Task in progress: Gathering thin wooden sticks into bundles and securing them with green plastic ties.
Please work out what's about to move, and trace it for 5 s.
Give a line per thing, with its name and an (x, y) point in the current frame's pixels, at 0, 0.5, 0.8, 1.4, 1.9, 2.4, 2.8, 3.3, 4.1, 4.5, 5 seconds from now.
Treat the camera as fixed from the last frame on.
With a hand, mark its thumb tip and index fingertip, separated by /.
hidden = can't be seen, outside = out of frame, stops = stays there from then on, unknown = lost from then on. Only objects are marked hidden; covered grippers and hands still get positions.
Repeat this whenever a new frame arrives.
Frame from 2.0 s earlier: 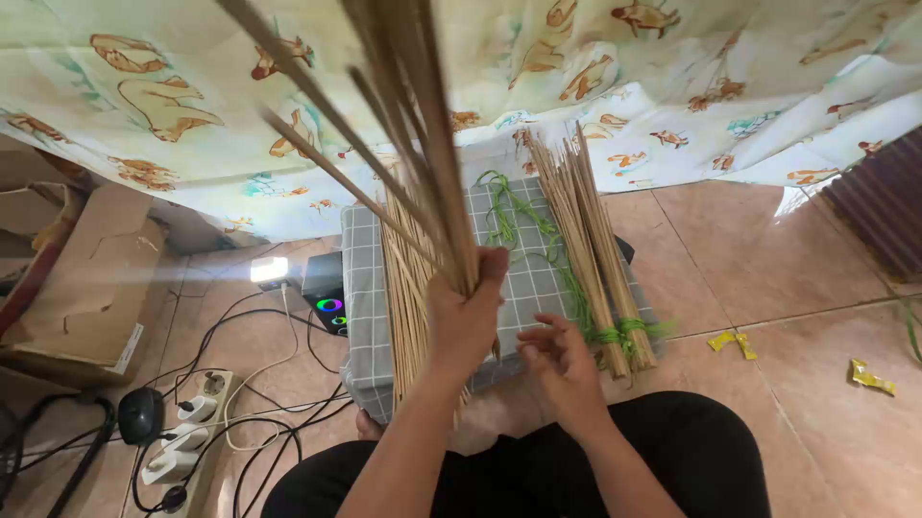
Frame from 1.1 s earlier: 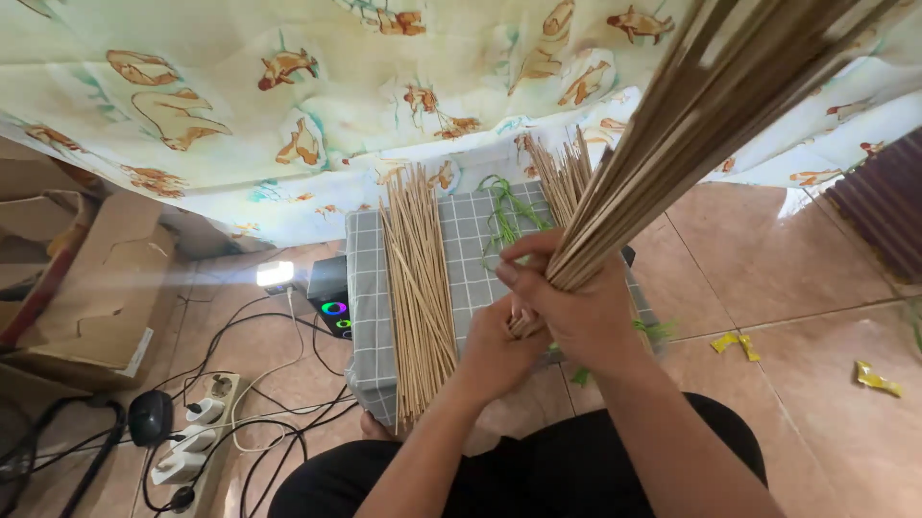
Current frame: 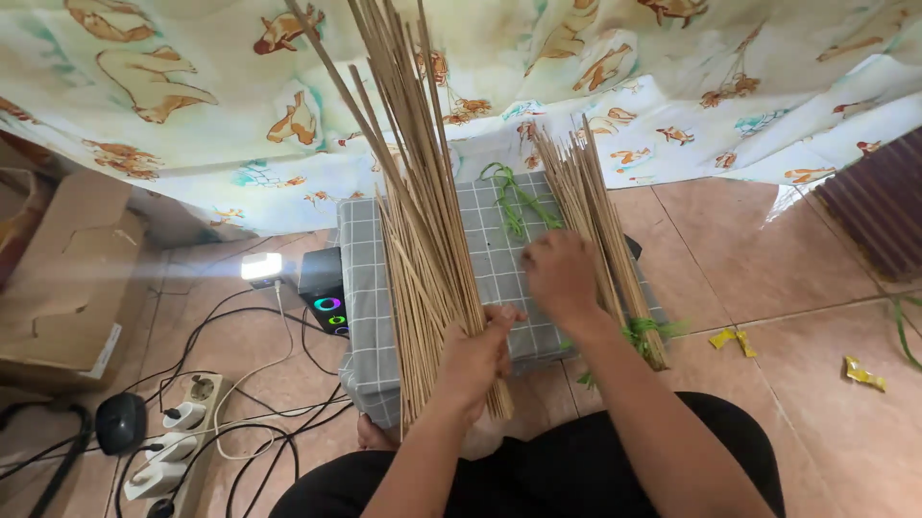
bundle of thin wooden sticks: (435, 216) (470, 213) (453, 209) (441, 220) (343, 229) (378, 239) (426, 274) (300, 409) (398, 495) (532, 378) (271, 368)
green plastic tie: (519, 223) (536, 297) (538, 294) (518, 301) (520, 300) (517, 293) (528, 290) (531, 312) (502, 363) (527, 339) (571, 365)
left hand: (506, 313)/(519, 325) (543, 328)/(537, 333) (498, 313)/(508, 328) (484, 303)/(497, 307) (474, 306)/(490, 332) (507, 328)/(528, 340) (539, 355)/(541, 313) (463, 383)/(449, 389) (542, 448)/(536, 384) (526, 421)/(524, 420) (490, 342)/(480, 344)
right hand: (526, 258)/(530, 258) (546, 262)/(546, 253) (647, 234)/(653, 220) (551, 363)/(533, 349) (499, 400)/(493, 366) (497, 396)/(509, 404) (527, 376)/(543, 381) (563, 376)/(539, 359) (523, 389)/(522, 372) (537, 403)/(547, 353) (631, 407)/(603, 372)

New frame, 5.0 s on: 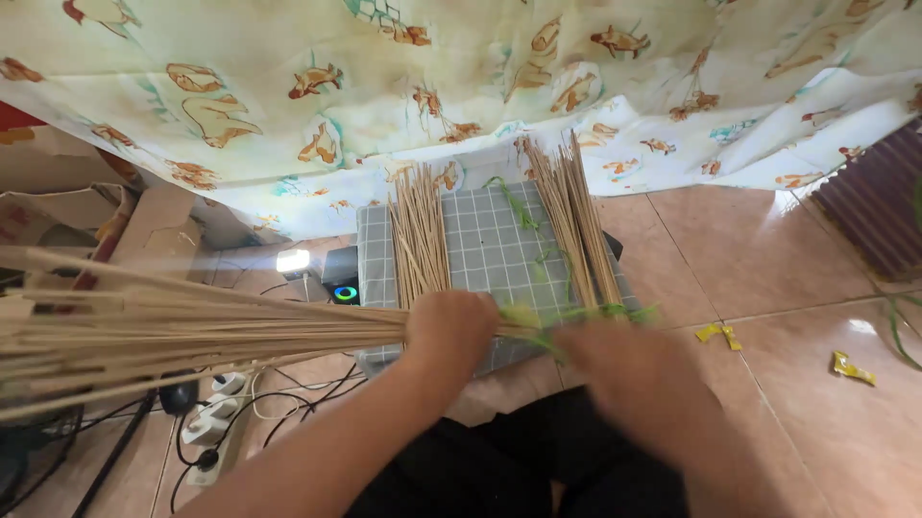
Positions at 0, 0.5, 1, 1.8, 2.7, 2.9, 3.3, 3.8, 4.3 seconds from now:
bundle of thin wooden sticks: (288, 331) (272, 334) (290, 325) (290, 395) (294, 393) (271, 371) (278, 370) (313, 421) (339, 442)
green plastic tie: (526, 319) (515, 323) (528, 345) (500, 346) (520, 360) (509, 371) (513, 338) (509, 343) (531, 404)
left hand: (474, 317)/(466, 319) (461, 318)/(454, 321) (482, 337)/(472, 348) (462, 346)/(453, 352) (473, 362)/(469, 355) (465, 369)/(458, 375) (472, 334)/(468, 343) (484, 374)/(474, 361) (506, 435)/(502, 438)
right hand: (584, 361)/(561, 332) (564, 392)/(534, 383) (580, 388)/(575, 386) (506, 434)/(498, 431) (539, 389)/(525, 382) (549, 452)/(553, 450) (533, 439)/(529, 441) (527, 407)/(510, 403) (530, 351)/(525, 359)

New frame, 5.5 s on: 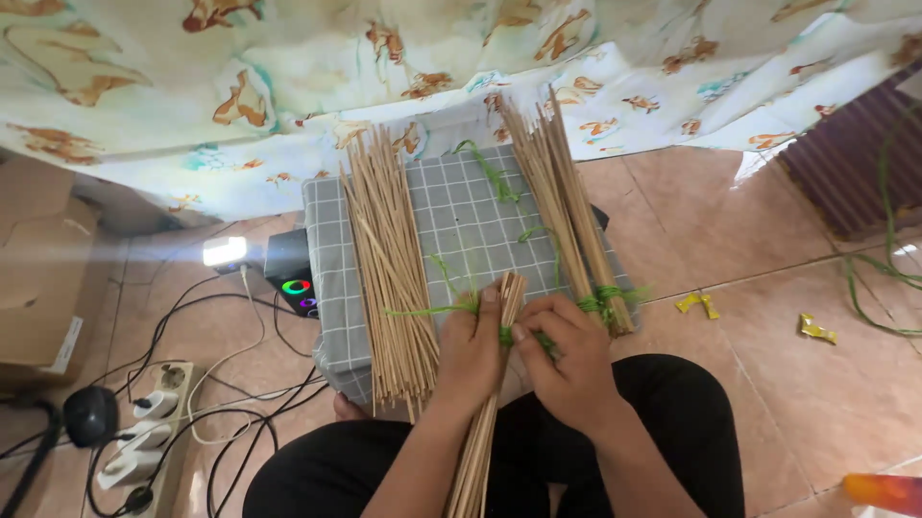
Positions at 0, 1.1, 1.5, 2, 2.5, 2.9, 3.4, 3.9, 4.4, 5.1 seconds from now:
bundle of thin wooden sticks: (483, 424) (495, 418) (491, 433) (488, 421) (493, 418) (488, 417) (491, 422) (490, 408) (486, 407) (496, 408)
green plastic tie: (504, 334) (503, 334) (497, 332) (507, 342) (524, 331) (521, 315) (514, 314) (513, 308) (501, 321) (507, 327)
left hand: (490, 293)/(505, 286) (428, 312)/(467, 334) (471, 340)/(490, 349) (472, 340)/(500, 288) (492, 324)/(479, 338) (497, 322)/(507, 336) (511, 332)/(513, 318) (505, 323)/(507, 314) (488, 318)/(499, 323) (496, 310)/(496, 323)
right hand: (520, 339)/(518, 337) (534, 316)/(527, 333) (519, 343)/(503, 324) (499, 332)/(485, 319) (496, 348)/(498, 324) (504, 342)/(503, 336) (517, 298)/(519, 311) (515, 326)/(545, 264) (526, 326)/(548, 287) (516, 333)/(534, 358)

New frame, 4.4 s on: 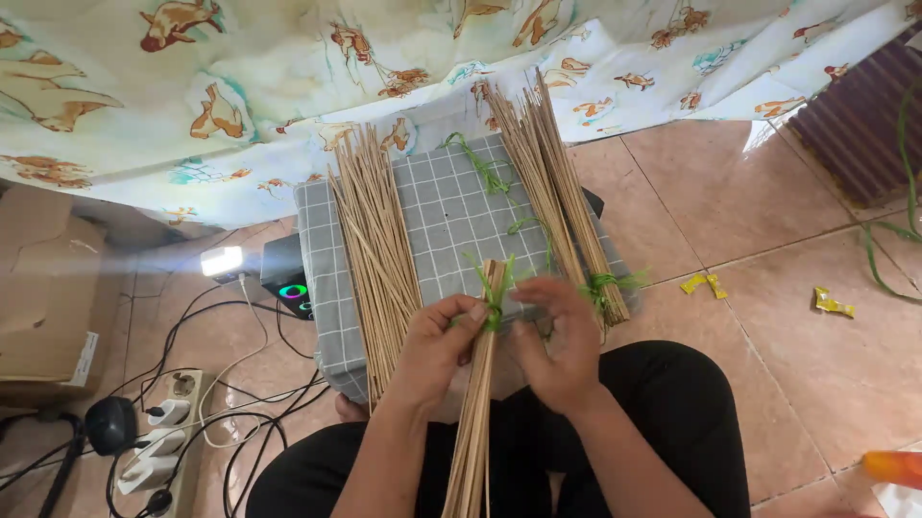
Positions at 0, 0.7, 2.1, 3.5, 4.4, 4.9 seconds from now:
bundle of thin wooden sticks: (475, 403) (481, 405) (649, 255) (562, 207) stops
green plastic tie: (493, 314) (497, 320) (749, 307) (605, 281) stops
left hand: (480, 311)/(492, 315) (485, 303)/(486, 315) (369, 273)/(377, 259) (405, 297)/(349, 266) (393, 285)/(354, 239) (385, 281)/(368, 268)
right hand: (517, 318)/(537, 277) (505, 325)/(525, 349) (728, 316)/(745, 309) (500, 352)/(498, 327) (500, 362)/(499, 337) (500, 372)/(501, 337)

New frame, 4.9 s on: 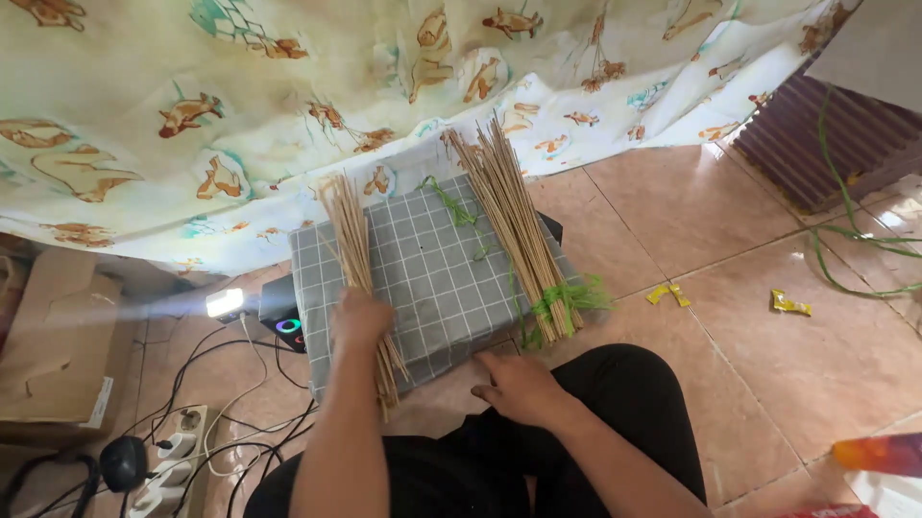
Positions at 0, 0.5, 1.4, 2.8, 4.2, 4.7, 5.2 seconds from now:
bundle of thin wooden sticks: (362, 291) (368, 310) (351, 176) (347, 190) (393, 235) (316, 231) (312, 240)
green plastic tie: (457, 210) (457, 210) (457, 210) (457, 210) (460, 262) (416, 309) (416, 312)
left hand: (373, 314)/(358, 304) (388, 300)/(388, 300) (422, 246)/(406, 240) (435, 267)/(426, 270) (448, 297)/(458, 289) (396, 293)/(403, 304) (388, 296)/(396, 305)
right hand: (480, 391)/(480, 359) (479, 395)/(476, 363) (486, 398)/(481, 362) (391, 330)/(405, 288) (490, 278)/(492, 249) (481, 297)/(491, 263) (454, 321)/(438, 314)

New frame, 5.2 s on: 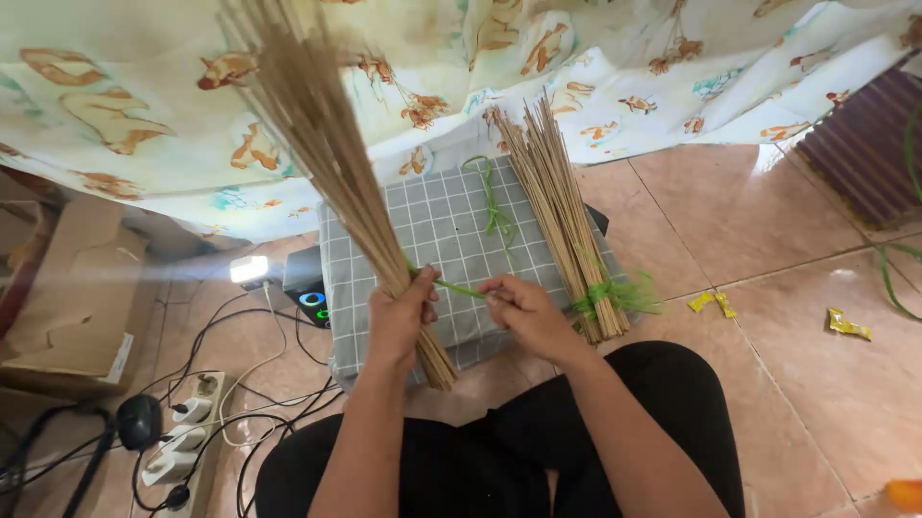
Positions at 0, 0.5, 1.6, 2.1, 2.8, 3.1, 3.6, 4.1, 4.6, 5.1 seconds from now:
bundle of thin wooden sticks: (353, 201) (319, 201) (297, 229) (262, 311) (362, 392) (366, 410) (276, 380) (214, 349) (190, 381) (213, 382)
green plastic tie: (454, 288) (443, 287) (493, 238) (503, 240) (472, 261) (460, 299) (449, 275) (493, 321) (467, 322) (479, 339)
left hand: (428, 268)/(434, 278) (412, 264)/(419, 274) (439, 275)/(414, 267) (451, 347)/(443, 329) (478, 345)/(451, 334) (481, 376)/(464, 323) (438, 311)/(437, 295) (446, 318)/(438, 325) (417, 318)/(412, 325) (440, 325)/(433, 336)
right hand: (493, 301)/(476, 291) (475, 300)/(462, 278) (466, 352)/(469, 339) (485, 344)/(478, 319) (482, 297)/(479, 283) (476, 315)/(469, 284) (471, 324)/(473, 314) (499, 283)/(492, 271) (536, 403)/(537, 403) (543, 458)/(546, 450)

